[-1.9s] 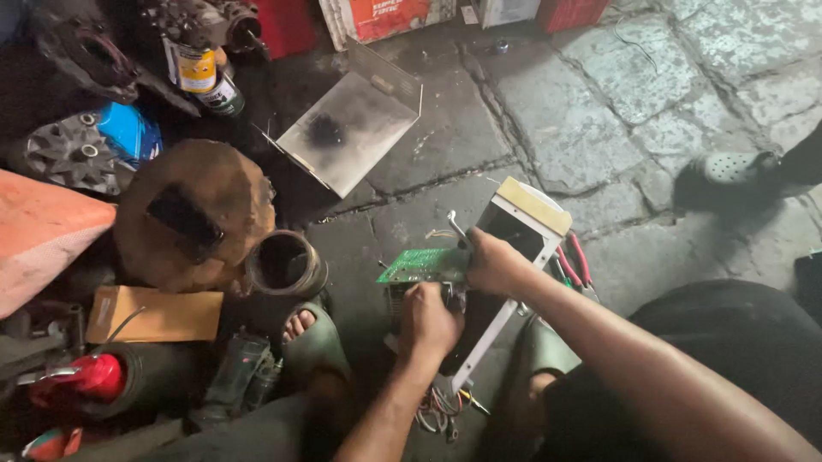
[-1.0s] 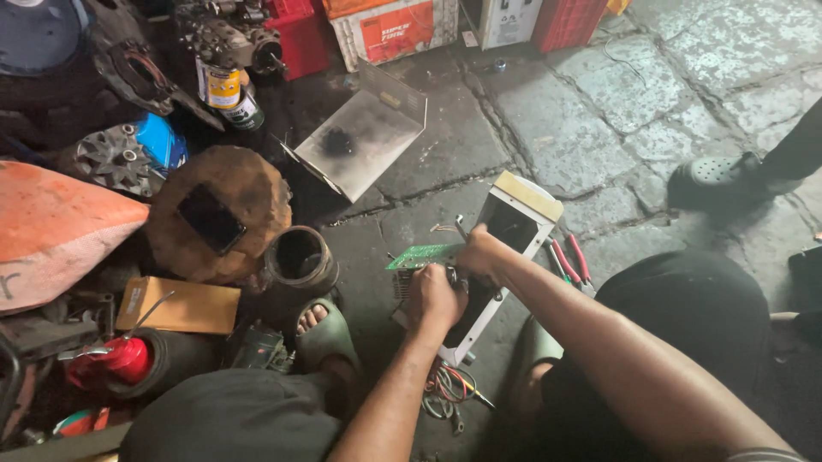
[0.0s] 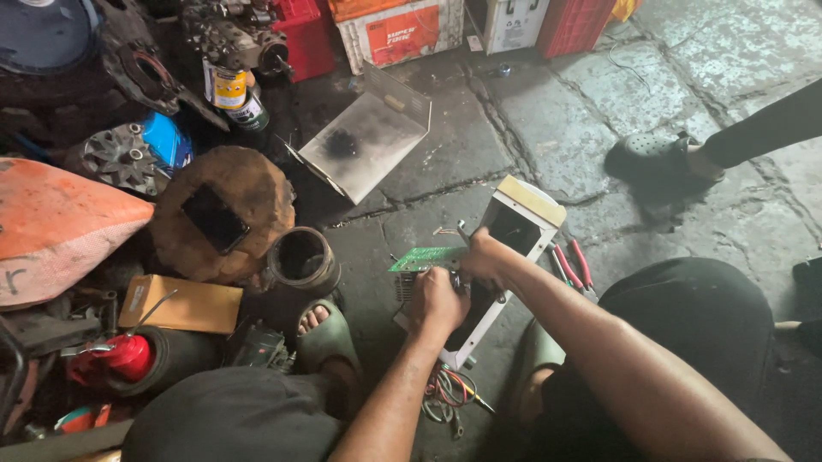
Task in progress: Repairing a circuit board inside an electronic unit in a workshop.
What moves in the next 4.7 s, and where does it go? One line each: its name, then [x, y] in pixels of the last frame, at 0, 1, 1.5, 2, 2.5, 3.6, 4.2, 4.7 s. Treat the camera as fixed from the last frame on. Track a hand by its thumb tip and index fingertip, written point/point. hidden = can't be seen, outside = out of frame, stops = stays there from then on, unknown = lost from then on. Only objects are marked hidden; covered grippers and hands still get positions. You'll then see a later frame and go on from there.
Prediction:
right hand: [466, 271]/[491, 239] [468, 268]/[477, 253] [469, 270]/[476, 241] [467, 272]/[472, 237] [480, 263]/[468, 234] [471, 271]/[480, 234] [474, 267]/[477, 230] [473, 273]/[481, 226]

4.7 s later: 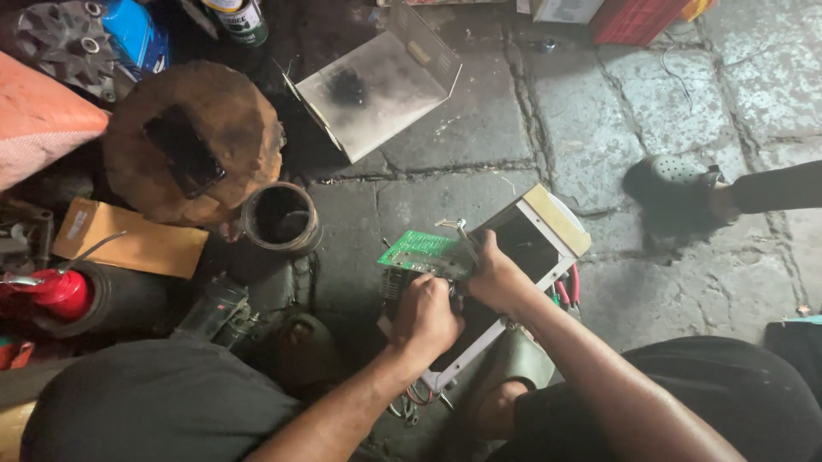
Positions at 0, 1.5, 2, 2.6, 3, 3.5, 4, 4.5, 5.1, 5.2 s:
bent metal socket wrench: [470, 245] [471, 245] [464, 232] [479, 237] [463, 242] [480, 231] [486, 242] [473, 244] stops
left hand: [452, 307]/[450, 299] [453, 305]/[452, 299] [451, 304]/[448, 295] [473, 292]/[454, 285] [461, 297]/[447, 294] [452, 307]/[452, 300] stops
right hand: [461, 287]/[481, 236] [462, 285]/[478, 245] [464, 273]/[459, 261] [463, 272]/[486, 247] [457, 275]/[469, 246] [471, 278]/[490, 229] [465, 285]/[481, 239] [459, 289]/[474, 233] [460, 288]/[476, 241] [459, 292]/[483, 253]

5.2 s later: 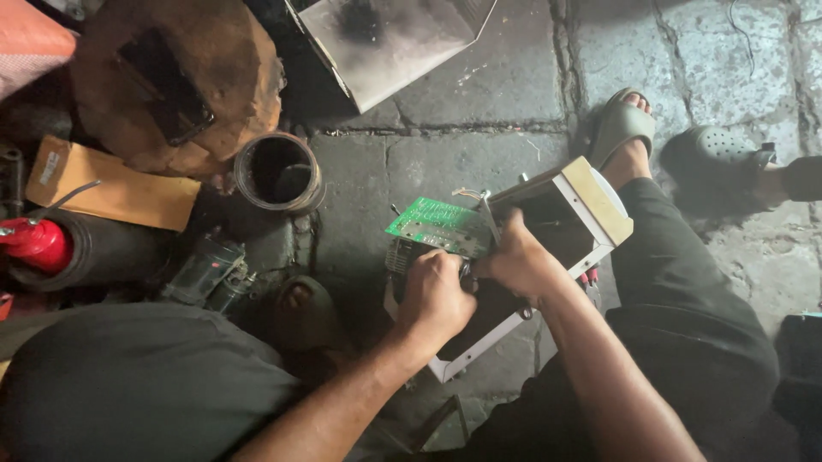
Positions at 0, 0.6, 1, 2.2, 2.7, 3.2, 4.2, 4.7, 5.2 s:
right hand: [474, 269]/[505, 226] [475, 269]/[506, 211] [472, 267]/[500, 212] [468, 267]/[487, 218] stops

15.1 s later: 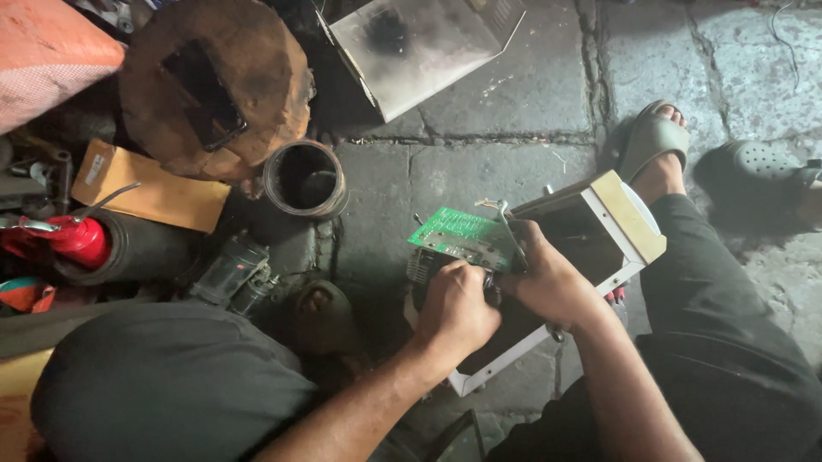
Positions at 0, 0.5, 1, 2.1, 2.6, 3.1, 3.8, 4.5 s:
bent metal socket wrench: [512, 236] [509, 236] [510, 238] [512, 238] [510, 237] [510, 239] [512, 239] [538, 221]
right hand: [499, 281]/[507, 224] [500, 284]/[514, 223] [498, 283]/[504, 233] [503, 285]/[503, 231] [499, 286]/[505, 227] [501, 286]/[506, 229] [502, 285]/[509, 231] [530, 275]/[555, 226]

